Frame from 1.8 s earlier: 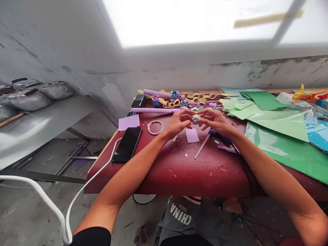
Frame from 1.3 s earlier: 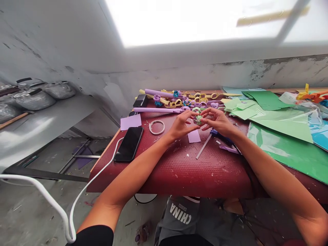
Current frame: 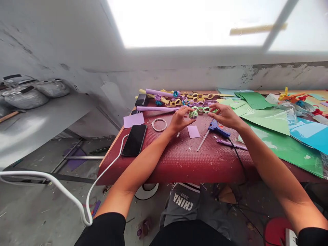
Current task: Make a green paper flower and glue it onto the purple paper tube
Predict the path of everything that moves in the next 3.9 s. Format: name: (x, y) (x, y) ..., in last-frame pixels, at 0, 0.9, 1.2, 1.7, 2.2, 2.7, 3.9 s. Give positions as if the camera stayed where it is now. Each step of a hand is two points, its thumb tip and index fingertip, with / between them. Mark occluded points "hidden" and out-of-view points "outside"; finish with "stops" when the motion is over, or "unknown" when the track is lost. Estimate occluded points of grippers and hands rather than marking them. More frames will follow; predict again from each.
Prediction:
green paper flower: (193, 114) (189, 110) (188, 110) (192, 112) (192, 113) (193, 115) (195, 116)
blue hot glue gun: (217, 128) (232, 103) (224, 102) (220, 110) (217, 112) (216, 115) (215, 117)
left hand: (195, 121)/(195, 112) (191, 115)/(193, 104) (190, 114)/(191, 103) (193, 118)/(193, 104) (194, 119)/(193, 110) (195, 121)/(194, 112) (197, 122)/(195, 114)
right hand: (208, 115)/(207, 110) (237, 109)/(232, 110) (225, 104)/(223, 108) (216, 115)/(223, 120) (215, 116)/(217, 119) (211, 121)/(218, 123) (212, 121)/(218, 126)

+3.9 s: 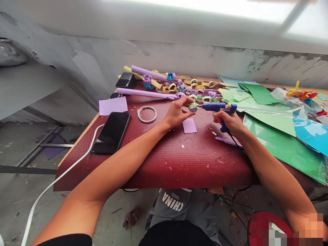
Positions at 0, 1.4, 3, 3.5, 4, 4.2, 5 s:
green paper flower: (193, 107) (193, 105) (143, 74) (139, 77) (142, 75) (142, 71) (179, 86)
blue hot glue gun: (221, 109) (223, 109) (217, 119) (213, 123) stops
purple paper tube with chain: (146, 94) (146, 94) (146, 94) (146, 94) (150, 92) (141, 64) (187, 35)
left hand: (195, 113)/(194, 103) (197, 112)/(194, 102) (151, 73)/(144, 69) (143, 71)/(138, 66) (145, 73)/(138, 67) (146, 71)/(138, 63) (182, 91)/(181, 78)
right hand: (214, 115)/(220, 121) (215, 114)/(221, 119) (220, 124)/(223, 120) (185, 101)/(184, 97) (165, 99)/(166, 97) (167, 86)/(171, 85) (198, 78)/(198, 79)

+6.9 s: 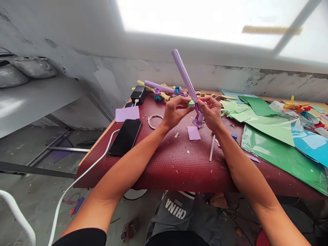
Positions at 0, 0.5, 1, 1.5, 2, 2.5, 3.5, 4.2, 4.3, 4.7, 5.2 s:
green paper flower: (192, 104) (192, 103) (192, 107) (191, 107) (190, 107) (190, 105) (191, 106) (191, 103) (192, 104) (190, 112) (191, 105)
purple paper tube with chain: (187, 80) (186, 83) (180, 82) (182, 83) (183, 84) (177, 81) (179, 87) (186, 88) (186, 87) (178, 98) (171, 108)
left hand: (195, 110)/(192, 102) (192, 108)/(193, 98) (194, 108)/(188, 97) (193, 108)/(193, 103) (192, 108)/(192, 103) (192, 107)/(189, 102) (192, 107)/(189, 103) (186, 101)/(186, 98) (182, 100)/(183, 96) (183, 106)/(189, 98) (183, 106)/(187, 100)
right hand: (199, 101)/(199, 101) (199, 101)/(199, 100) (198, 103)/(200, 102) (198, 107)/(197, 105) (197, 107)/(195, 104) (198, 106)/(195, 105) (196, 106)/(195, 105) (198, 104)/(196, 104) (199, 104)/(196, 104) (197, 109)/(192, 110) (205, 102)/(200, 100)

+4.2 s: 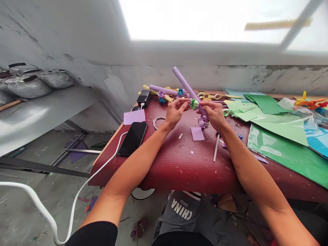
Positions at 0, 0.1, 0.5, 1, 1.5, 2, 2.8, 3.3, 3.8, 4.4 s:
green paper flower: (194, 104) (195, 105) (194, 113) (194, 106) (196, 105) (199, 107) (199, 109) (200, 110) (199, 110) (180, 107)
purple paper tube with chain: (188, 90) (188, 89) (181, 100) (174, 110) (176, 111) (176, 112) (175, 111) (177, 112) (176, 112) (162, 95)
left hand: (189, 103)/(189, 100) (185, 102)/(186, 98) (186, 108)/(192, 100) (187, 107)/(190, 101) (188, 107)/(191, 102) (191, 109)/(195, 103) (191, 109)/(196, 104) (193, 110)/(196, 106) (191, 111)/(195, 106) (173, 102)/(178, 101)
right hand: (200, 105)/(198, 105) (202, 105)/(199, 105) (199, 110)/(195, 111) (207, 103)/(203, 101) (201, 107)/(201, 100) (203, 108)/(200, 102) (200, 110)/(200, 104) (200, 110)/(199, 106) (199, 111)/(199, 107) (216, 99)/(215, 96)

